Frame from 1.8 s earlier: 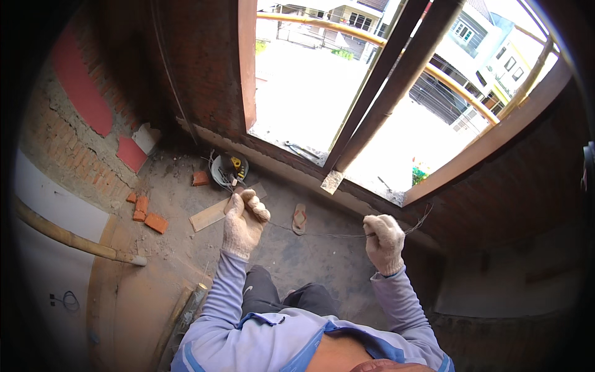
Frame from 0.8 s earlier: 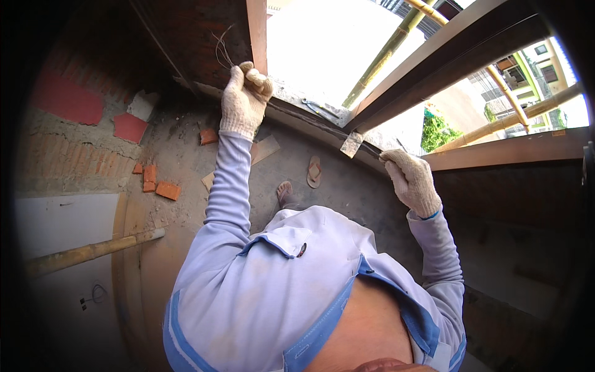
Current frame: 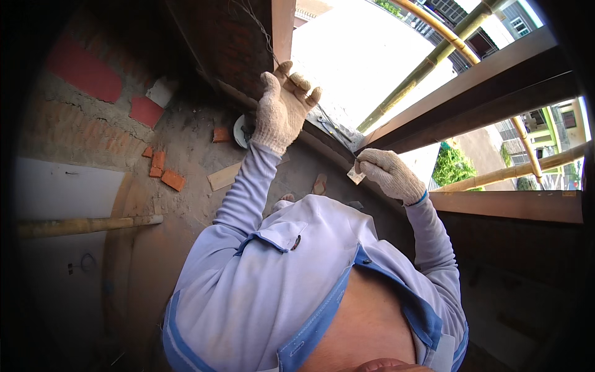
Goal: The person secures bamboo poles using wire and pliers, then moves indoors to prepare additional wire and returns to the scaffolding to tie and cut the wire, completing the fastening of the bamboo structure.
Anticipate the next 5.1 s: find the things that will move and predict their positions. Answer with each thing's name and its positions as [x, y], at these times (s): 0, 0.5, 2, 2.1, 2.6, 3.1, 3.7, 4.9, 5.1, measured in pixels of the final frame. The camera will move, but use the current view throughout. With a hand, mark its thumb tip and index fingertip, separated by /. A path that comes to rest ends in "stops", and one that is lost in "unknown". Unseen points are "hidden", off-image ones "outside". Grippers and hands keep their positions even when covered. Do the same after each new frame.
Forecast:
thin metal tie wire: [325, 116] [334, 131] [360, 105] [356, 105] [342, 106] [327, 109] [333, 134] [330, 98] [326, 136]
left hand: [263, 72]/[290, 67] [297, 84]/[309, 106] [281, 94]/[300, 91] [292, 90]/[312, 88] [255, 61]/[276, 88] [223, 53]/[246, 63] [250, 68]/[272, 96] [130, 45]/[137, 57] [105, 51]/[112, 63]
right hand: [363, 165]/[360, 168] [355, 166]/[357, 168] [426, 138]/[428, 135] [416, 143]/[417, 139] [417, 134]/[413, 131] [387, 166]/[380, 169] [384, 184]/[376, 187] [436, 163]/[437, 161] [438, 221]/[425, 221]

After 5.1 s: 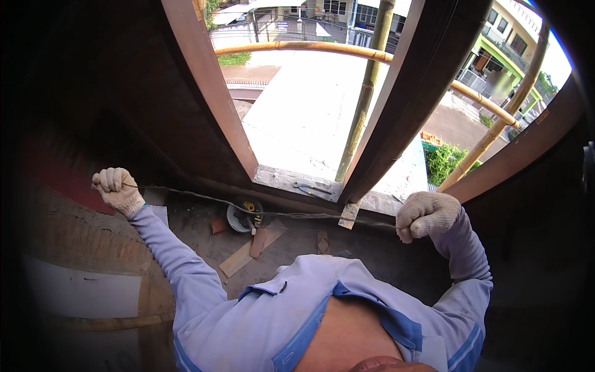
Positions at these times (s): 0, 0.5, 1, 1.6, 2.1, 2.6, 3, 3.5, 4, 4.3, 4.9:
thin metal tie wire: [265, 213] [277, 159] [244, 206] [231, 214] [285, 226] [350, 188] [358, 181] [344, 166] [333, 138] [333, 113] [382, 87]
left hand: [91, 180]/[100, 190] [188, 171]/[199, 177] [154, 196]/[163, 183] [158, 188]/[187, 201] [213, 181]/[246, 195] [372, 175]/[377, 182] [353, 161]/[358, 166] [335, 172]/[337, 172] [296, 81]/[307, 86] [284, 42]/[294, 49] [332, 24]/[336, 33]
right hand: [402, 238]/[394, 243] [381, 148]/[380, 145] [333, 204]/[335, 202] [296, 243]/[310, 249] [363, 228]/[364, 228] [398, 227]/[393, 227] [396, 227]/[393, 226] [384, 246]/[379, 247] [370, 205]/[367, 204] [354, 204]/[345, 201] [331, 145]/[331, 144]

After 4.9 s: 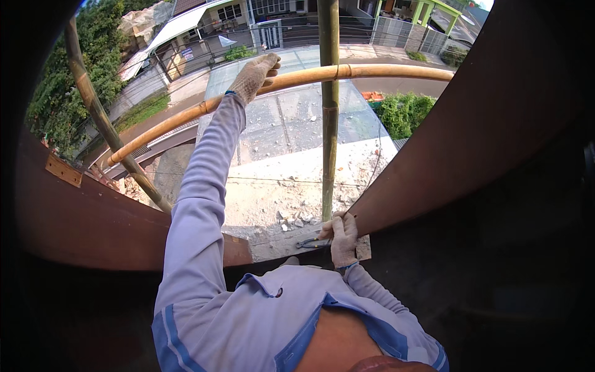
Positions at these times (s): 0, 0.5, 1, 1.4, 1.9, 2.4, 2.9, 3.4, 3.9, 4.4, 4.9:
thin metal tie wire: [374, 126] [352, 89] [352, 84] [353, 91] [355, 74] [350, 87] [340, 87] [350, 77] [327, 85] [333, 74] [331, 81]
left hand: [273, 53]/[278, 61] [298, 56]/[293, 57] [302, 44]/[295, 53] [305, 31]/[298, 47] [319, 40]/[323, 42] [312, 49]/[313, 52] [333, 82]/[336, 62] [340, 77]/[341, 69] [337, 71]/[341, 66] [318, 53]/[319, 58] [319, 65]/[318, 67]
right hand: [337, 216]/[335, 213] [354, 136]/[357, 132] [371, 107]/[370, 104] [374, 106]/[372, 101] [376, 100]/[375, 96] [366, 110]/[367, 109] [339, 92]/[335, 95] [353, 77]/[351, 80] [334, 71]/[339, 79] [338, 81]/[341, 83] [338, 83]/[340, 85]

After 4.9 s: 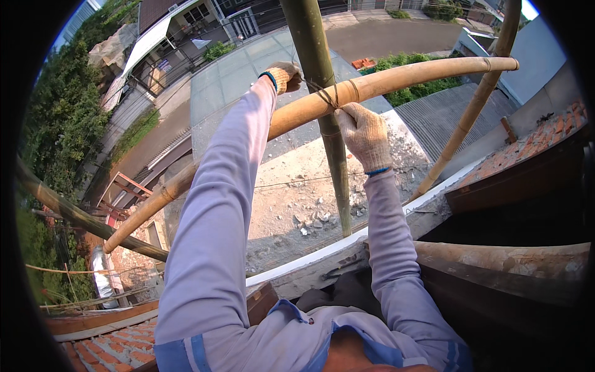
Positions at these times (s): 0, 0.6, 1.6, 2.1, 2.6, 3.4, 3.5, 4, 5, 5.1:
thin metal tie wire: [325, 96] [318, 106] [322, 90] [338, 82] [347, 68] [340, 53] [344, 43] [351, 85] [442, 156] [455, 169]
left hand: [303, 69]/[302, 72] [310, 66]/[313, 72] [282, 55]/[283, 53] outside [346, 116]/[338, 77] [350, 98]/[336, 90] [351, 97]/[339, 89] [356, 94]/[345, 83] unknown
right hand: [339, 110]/[342, 111] [343, 79]/[344, 62] [335, 95]/[339, 93] [336, 102]/[343, 106] [337, 90]/[343, 90] [348, 93]/[331, 73] [350, 90]/[335, 71] [370, 89]/[365, 80] [298, 235]/[293, 230] [332, 250]/[325, 246]

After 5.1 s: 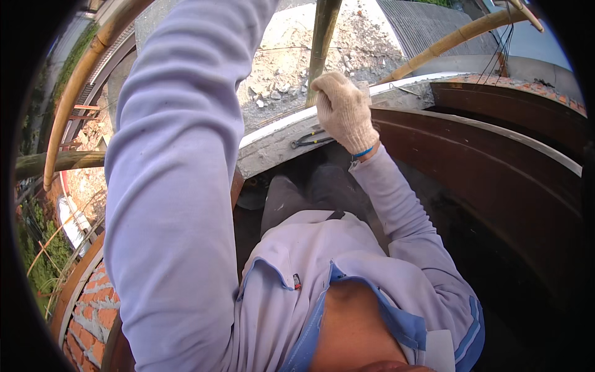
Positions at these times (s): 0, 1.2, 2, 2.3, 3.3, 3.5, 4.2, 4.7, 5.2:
thin metal tie wire: [500, 46] outside outside outside outside outside outside stops
dark metal pliers: [311, 139] [304, 136] hidden hidden hidden hidden outside outside outside
right hand: [325, 96]/[318, 88] [318, 144]/[316, 142] unknown

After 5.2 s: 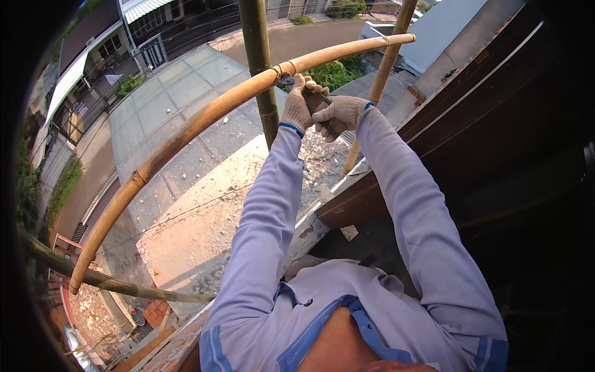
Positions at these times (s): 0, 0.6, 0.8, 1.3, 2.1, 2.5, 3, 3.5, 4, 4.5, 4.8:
dark metal pliers: [307, 93] [311, 80] [313, 74] [322, 77] [296, 101] [319, 96] [325, 82] [309, 107] [302, 106] [316, 164] hidden
left hand: [295, 75]/[307, 80] [311, 101]/[304, 101] [239, 85]/[223, 79] [228, 95]/[214, 109] [242, 101]/[277, 111] [301, 70]/[310, 74] [308, 66]/[318, 72] [298, 84]/[310, 91] [267, 99]/[287, 101] [266, 90]/[281, 93] [278, 79]/[286, 79]
right hand: [312, 113]/[316, 120] [343, 87]/[342, 83] [349, 79]/[341, 73] [343, 75]/[338, 71] [296, 120]/[292, 128] [333, 116]/[342, 111] [348, 92]/[346, 88] [307, 122]/[306, 131] [310, 133]/[297, 120] [336, 191]/[322, 168] [381, 248]/[373, 237]

